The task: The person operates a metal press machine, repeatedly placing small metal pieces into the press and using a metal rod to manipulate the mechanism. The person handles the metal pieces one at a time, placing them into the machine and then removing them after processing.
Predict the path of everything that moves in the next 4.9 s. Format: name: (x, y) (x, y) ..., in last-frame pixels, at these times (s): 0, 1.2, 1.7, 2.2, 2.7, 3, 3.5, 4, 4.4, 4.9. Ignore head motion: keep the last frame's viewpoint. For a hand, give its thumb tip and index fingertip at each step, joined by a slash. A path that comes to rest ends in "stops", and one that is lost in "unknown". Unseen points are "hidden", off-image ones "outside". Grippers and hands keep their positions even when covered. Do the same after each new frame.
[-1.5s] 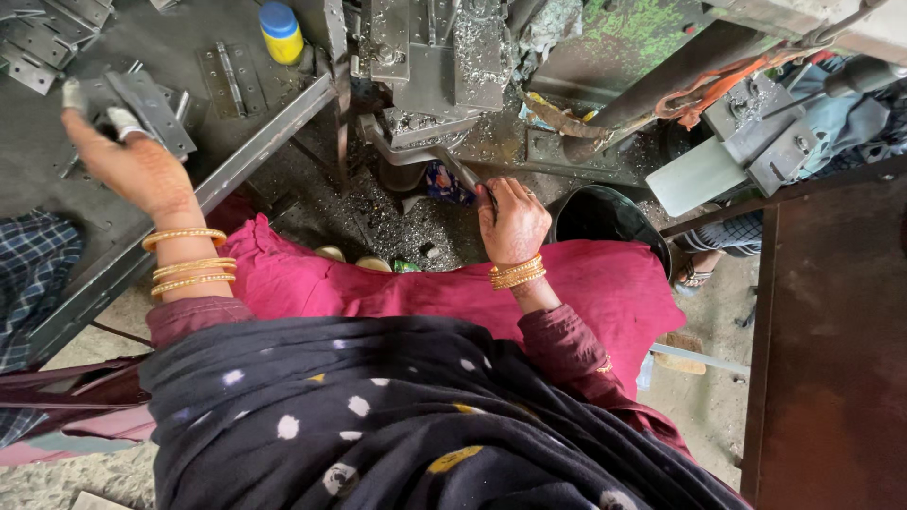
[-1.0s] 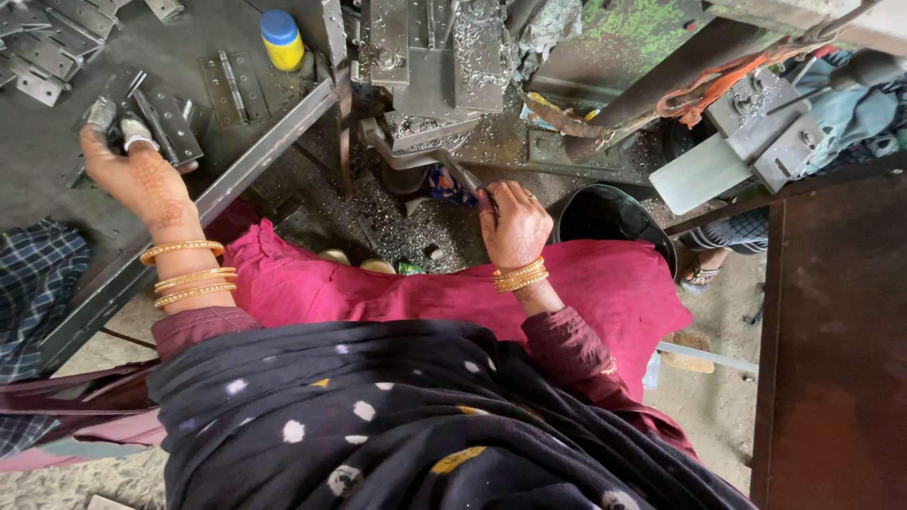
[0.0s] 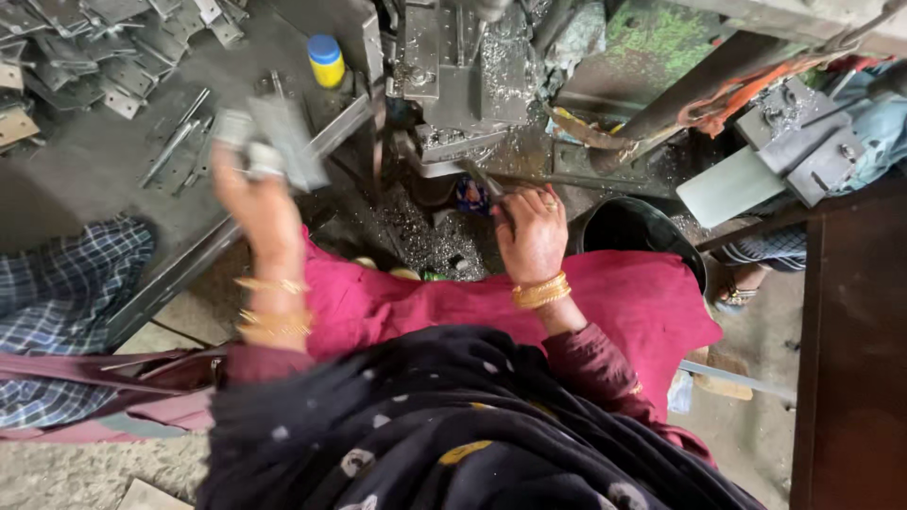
bent metal lever handle: (475, 173) (520, 131) (520, 131) (520, 131) (499, 138) (504, 144) (496, 165) (478, 197) (482, 199) (490, 201)
steel hinge: (288, 139) (440, 261) (449, 262) (452, 258) (424, 263) (457, 118) (453, 90) hidden hidden hidden
left hand: (273, 153)/(251, 128) (429, 268)/(435, 266) (442, 276)/(450, 269) (439, 275)/(450, 267) (418, 278)/(422, 253) (453, 167)/(459, 135) (475, 129)/(461, 106) (465, 101)/(455, 89) (459, 82)/(455, 71) (459, 70)/(456, 56)
right hand: (497, 213)/(506, 205) (568, 295)/(606, 129) (616, 356)/(716, 189) (537, 217)/(581, 209) (525, 164)/(524, 149) (531, 177)/(526, 155) (525, 184)/(524, 176) (493, 232)/(509, 227) (493, 231)/(507, 229) (495, 241)/(509, 239)

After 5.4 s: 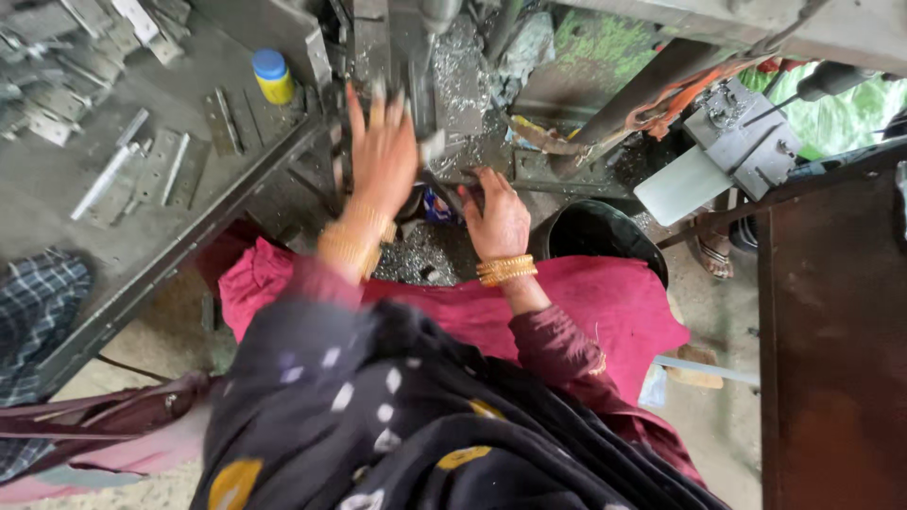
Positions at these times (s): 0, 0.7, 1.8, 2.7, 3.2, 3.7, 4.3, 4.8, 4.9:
bent metal lever handle: (439, 188) (442, 169) (460, 190) (459, 201) (452, 204) (463, 163) (452, 153) (445, 114) (445, 114)
steel hinge: (404, 96) (401, 83) hidden hidden hidden (436, 17) stops
left hand: (427, 125)/(406, 104) (425, 122)/(410, 101) (432, 91)/(419, 69) (423, 85)/(418, 72) (415, 88)/(409, 71) (319, 91)/(302, 81) (214, 152)/(168, 122) (205, 154)/(159, 121) (205, 150)/(159, 116)
right hand: (468, 197)/(477, 180) (470, 172)/(483, 170) (471, 225)/(478, 216) (466, 234)/(481, 233) (468, 247)/(484, 242) (509, 203)/(522, 183) (503, 172)/(508, 173) (496, 172)/(521, 103) (512, 181)/(588, 65)

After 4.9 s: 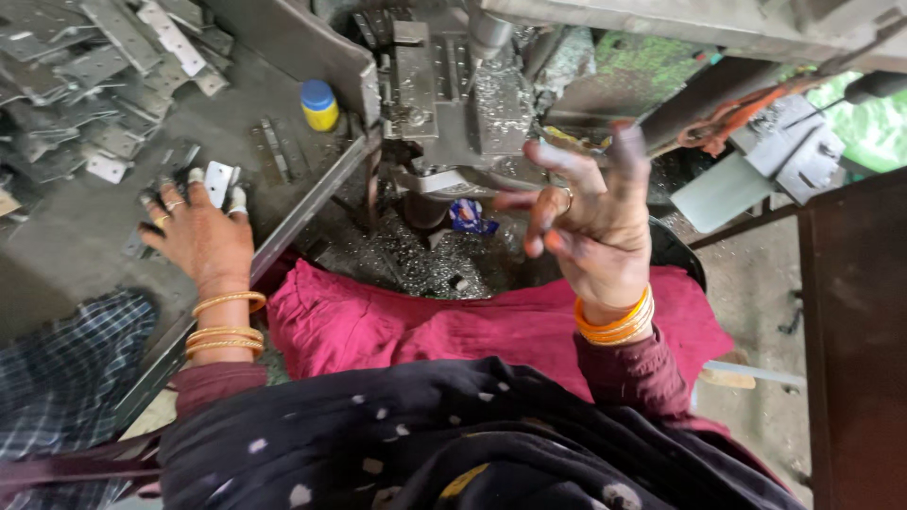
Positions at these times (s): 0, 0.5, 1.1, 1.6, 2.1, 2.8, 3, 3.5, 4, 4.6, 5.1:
bent metal lever handle: (479, 178) (479, 178) (483, 190) (494, 184) (511, 205) (511, 205) (511, 205) (511, 205) (511, 205) (482, 208) (481, 208)
steel hinge: (220, 183) (220, 183) (222, 204) (227, 209) (242, 206) (241, 228) (243, 228) (270, 225) (245, 208) (426, 118) (442, 115)
left hand: (238, 208)/(195, 181) (244, 208)/(177, 170) (238, 221)/(176, 201) (225, 231)/(181, 201) (231, 227)/(193, 201) (241, 222)/(212, 204) (243, 228)/(219, 206) (255, 236)/(241, 207) (216, 235)/(214, 199) (406, 115)/(407, 98) (448, 140)/(439, 133)
right hand: (551, 239)/(623, 126) (545, 204)/(552, 169) (521, 197)/(522, 187) (520, 198)/(518, 186) (529, 217)/(527, 166) (647, 296)/(838, 109) (648, 301)/(831, 111) (657, 289)/(788, 124) (551, 177)/(566, 118) (512, 235)/(513, 219) (501, 238)/(506, 223)

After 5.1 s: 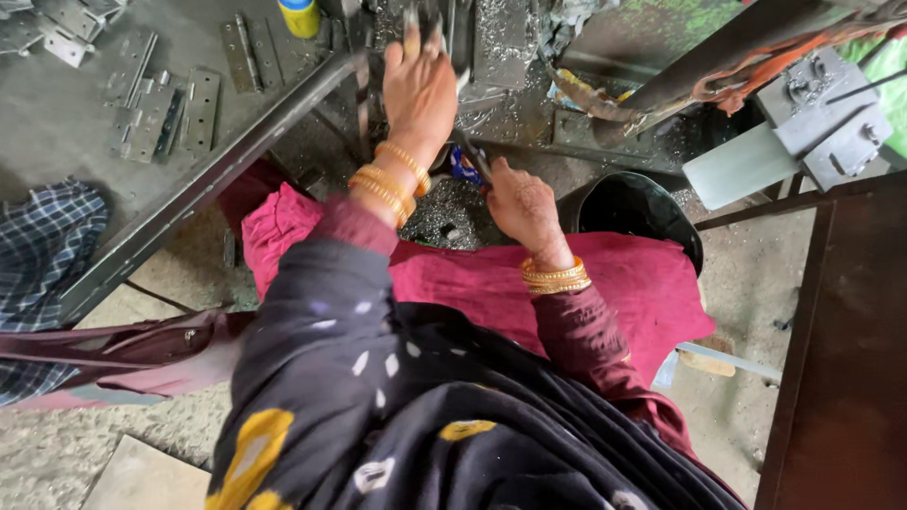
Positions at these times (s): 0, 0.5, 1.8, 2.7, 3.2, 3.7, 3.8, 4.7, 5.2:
bent metal lever handle: (471, 153) (464, 164) (475, 177) (468, 168) (468, 117) (486, 133) (489, 132) (470, 124) (441, 167)
steel hinge: (432, 35) (412, 34) hidden hidden (410, 67) (465, 82) (451, 116) (436, 72) hidden
left hand: (445, 75)/(436, 66) (427, 70)/(421, 59) (436, 48)/(433, 52) unknown
right hand: (492, 191)/(499, 175) (471, 204)/(489, 193) (476, 210)/(484, 201) (469, 211)/(486, 203) (495, 119)/(513, 106) (534, 124)/(546, 116) (535, 123)/(545, 115) (490, 117)/(505, 109) (455, 204)/(471, 198)

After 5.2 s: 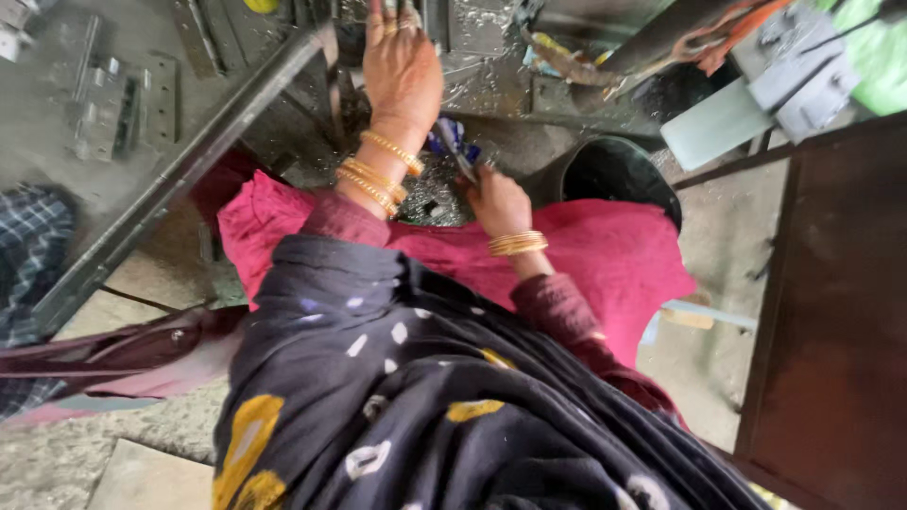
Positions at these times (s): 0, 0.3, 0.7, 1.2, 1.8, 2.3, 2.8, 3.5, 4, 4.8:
bent metal lever handle: (453, 149) (465, 151) (468, 153) (458, 159) (467, 149) (469, 154) (459, 138) (466, 129) (464, 144) (466, 144)
steel hinge: (105, 113) (105, 113) (105, 113) (105, 113) (105, 113) (105, 113) (143, 66) (232, 33) (414, 55) hidden
left hand: (432, 42)/(418, 13) (434, 48)/(417, 20) (434, 41)/(418, 18) (433, 17)/outside (427, 22)/outside (342, 82)/(335, 63) (154, 74)/(146, 59) (235, 66)/(215, 44) (442, 86)/(416, 52) (430, 31)/(424, 8)
right hand: (465, 187)/(480, 182) (471, 186)/(483, 178) (461, 180)/(485, 183) (468, 186)/(485, 187) (479, 196)/(493, 191) (493, 189)/(502, 166) (502, 171)/(509, 168) (498, 167)/(503, 154) (481, 172)/(486, 151) (482, 191)/(486, 186)

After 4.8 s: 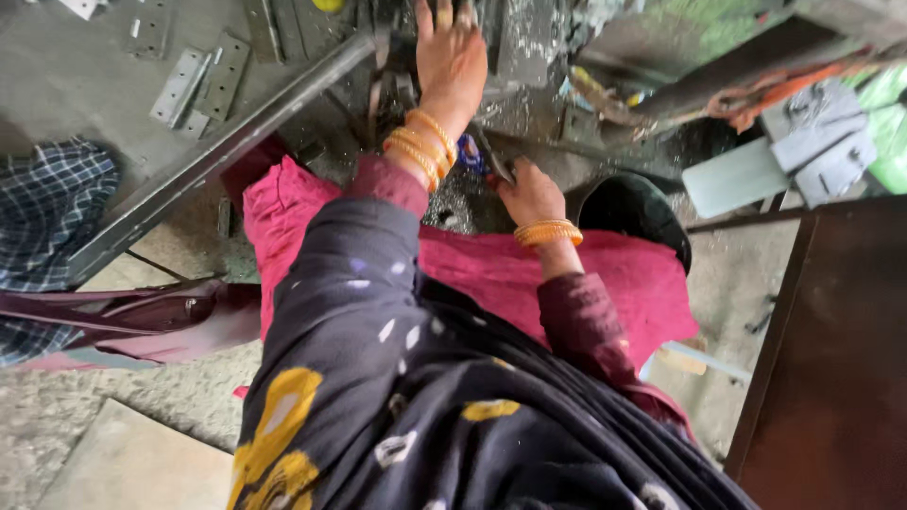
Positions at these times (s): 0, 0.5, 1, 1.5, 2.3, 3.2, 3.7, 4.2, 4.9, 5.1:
bent metal lever handle: (486, 152) (473, 167) (479, 164) (475, 154) (478, 154) (476, 162) (468, 171) (481, 171) (475, 142) (477, 131)
steel hinge: hidden hidden hidden hidden (453, 56) hidden hidden hidden outside outside
left hand: (469, 38)/(466, 15) (460, 18)/(459, 9) (456, 14)/(455, 5) (462, 12)/(464, 8) (468, 85)/(460, 66) (471, 39)/(463, 16) (458, 42)/(455, 18) (469, 25)/(465, 14) (279, 72)/(244, 55) (237, 58)/(220, 50)
right hand: (496, 200)/(501, 195) (488, 202)/(489, 186) (476, 197)/(491, 188) (476, 203)/(494, 187) (481, 189)/(507, 161) (476, 199)/(493, 197) (478, 211)/(489, 202) (488, 197)/(507, 193) (501, 179)/(516, 157) (502, 178)/(514, 152)

